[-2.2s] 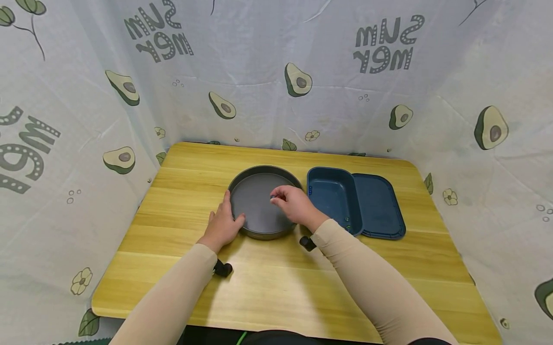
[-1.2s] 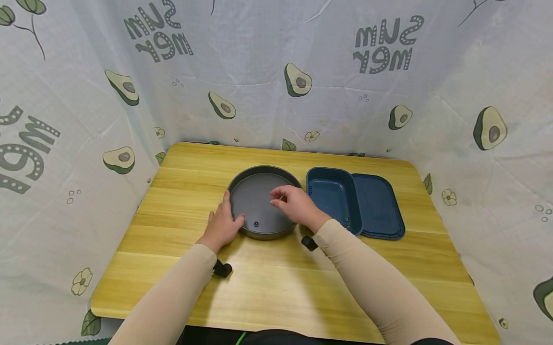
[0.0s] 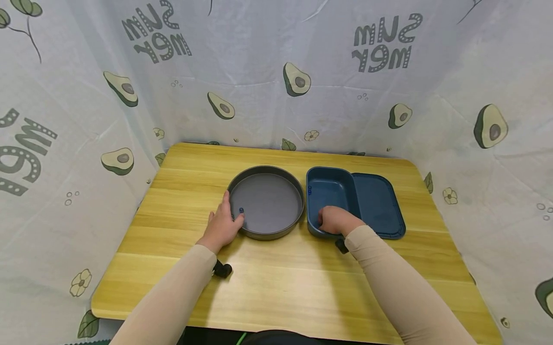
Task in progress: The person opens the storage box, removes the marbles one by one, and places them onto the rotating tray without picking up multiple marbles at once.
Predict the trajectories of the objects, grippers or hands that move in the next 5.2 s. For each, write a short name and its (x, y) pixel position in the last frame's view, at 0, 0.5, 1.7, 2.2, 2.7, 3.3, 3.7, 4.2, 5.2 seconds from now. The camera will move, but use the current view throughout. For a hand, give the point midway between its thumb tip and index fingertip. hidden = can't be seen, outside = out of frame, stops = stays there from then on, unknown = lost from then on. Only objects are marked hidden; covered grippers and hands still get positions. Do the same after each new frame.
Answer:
dark blue glass marble: hidden hidden hidden hidden hidden hidden hidden (317, 202) (298, 187)
right hand: (331, 230) (329, 228) (348, 226) unknown

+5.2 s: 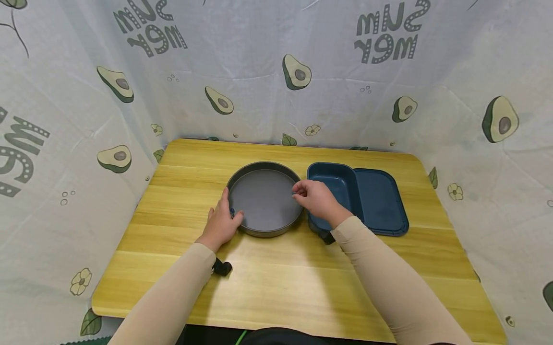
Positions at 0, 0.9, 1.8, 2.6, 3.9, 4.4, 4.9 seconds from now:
dark blue glass marble: (293, 195) (243, 219) (243, 219) (243, 219) hidden hidden hidden
right hand: (303, 196) (297, 194) (342, 224) (353, 224) (343, 220) (339, 218) (335, 215)

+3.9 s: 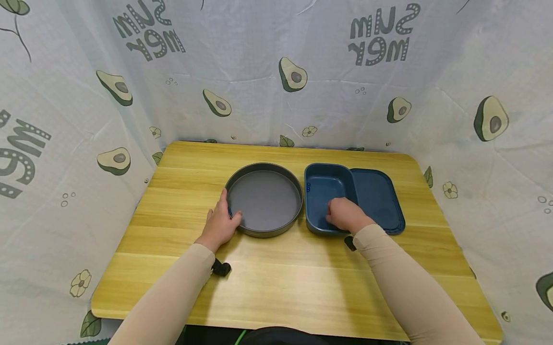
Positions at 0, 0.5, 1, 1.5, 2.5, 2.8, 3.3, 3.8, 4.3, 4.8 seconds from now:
dark green glass marble: hidden hidden hidden (317, 203) (304, 204) (302, 204) (298, 202) (293, 203) (289, 205) (285, 204)
right hand: (340, 219) (336, 218) (332, 214) (325, 206) (313, 209) (312, 210) (307, 207) (303, 207) (299, 210) (297, 210)

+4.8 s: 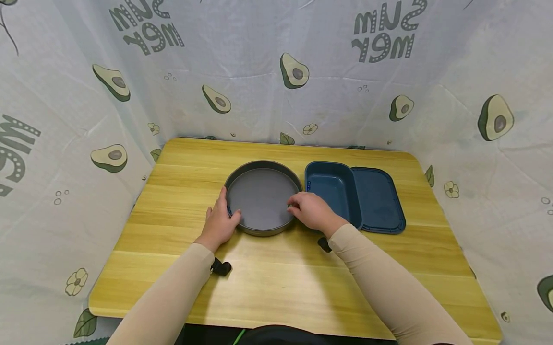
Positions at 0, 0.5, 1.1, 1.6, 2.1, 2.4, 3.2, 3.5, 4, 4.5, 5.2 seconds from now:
dark green glass marble: (289, 207) (288, 208) (286, 208) (284, 209) (278, 217) (278, 217) (278, 217) (278, 217) hidden hidden hidden
right hand: (298, 210) (296, 210) (294, 210) (294, 211) (293, 211) (293, 210) (320, 207) (326, 214) (330, 222) (332, 219) (343, 224)

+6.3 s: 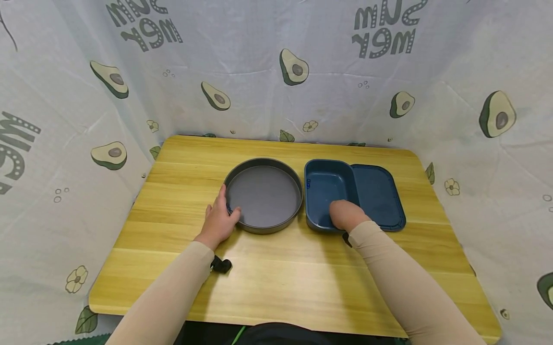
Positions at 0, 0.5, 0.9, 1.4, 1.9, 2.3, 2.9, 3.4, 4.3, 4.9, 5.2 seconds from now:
dark glass marble: hidden hidden hidden hidden (305, 202) (302, 202) (297, 205) (295, 202) (286, 200) (282, 202) (282, 203)
right hand: (345, 217) (337, 212) (330, 206) (320, 208) (316, 206) (312, 206) (307, 208) (304, 205) (294, 203) (291, 204) (290, 206)

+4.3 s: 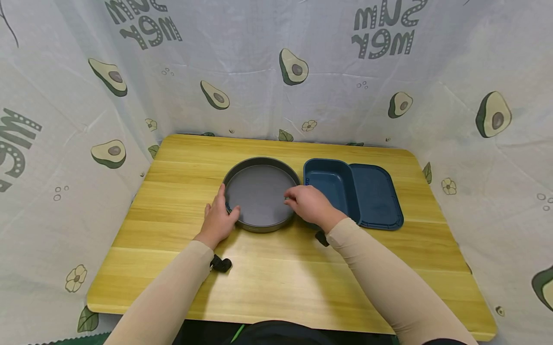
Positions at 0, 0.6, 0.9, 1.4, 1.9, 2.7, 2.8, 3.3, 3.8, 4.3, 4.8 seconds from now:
dark glass marble: (286, 199) (282, 201) (282, 203) (275, 215) hidden hidden hidden hidden hidden hidden hidden
right hand: (294, 202) (290, 203) (290, 205) (289, 206) (299, 197) (330, 222) (331, 222) (347, 217) (348, 219) (346, 217) (342, 216)

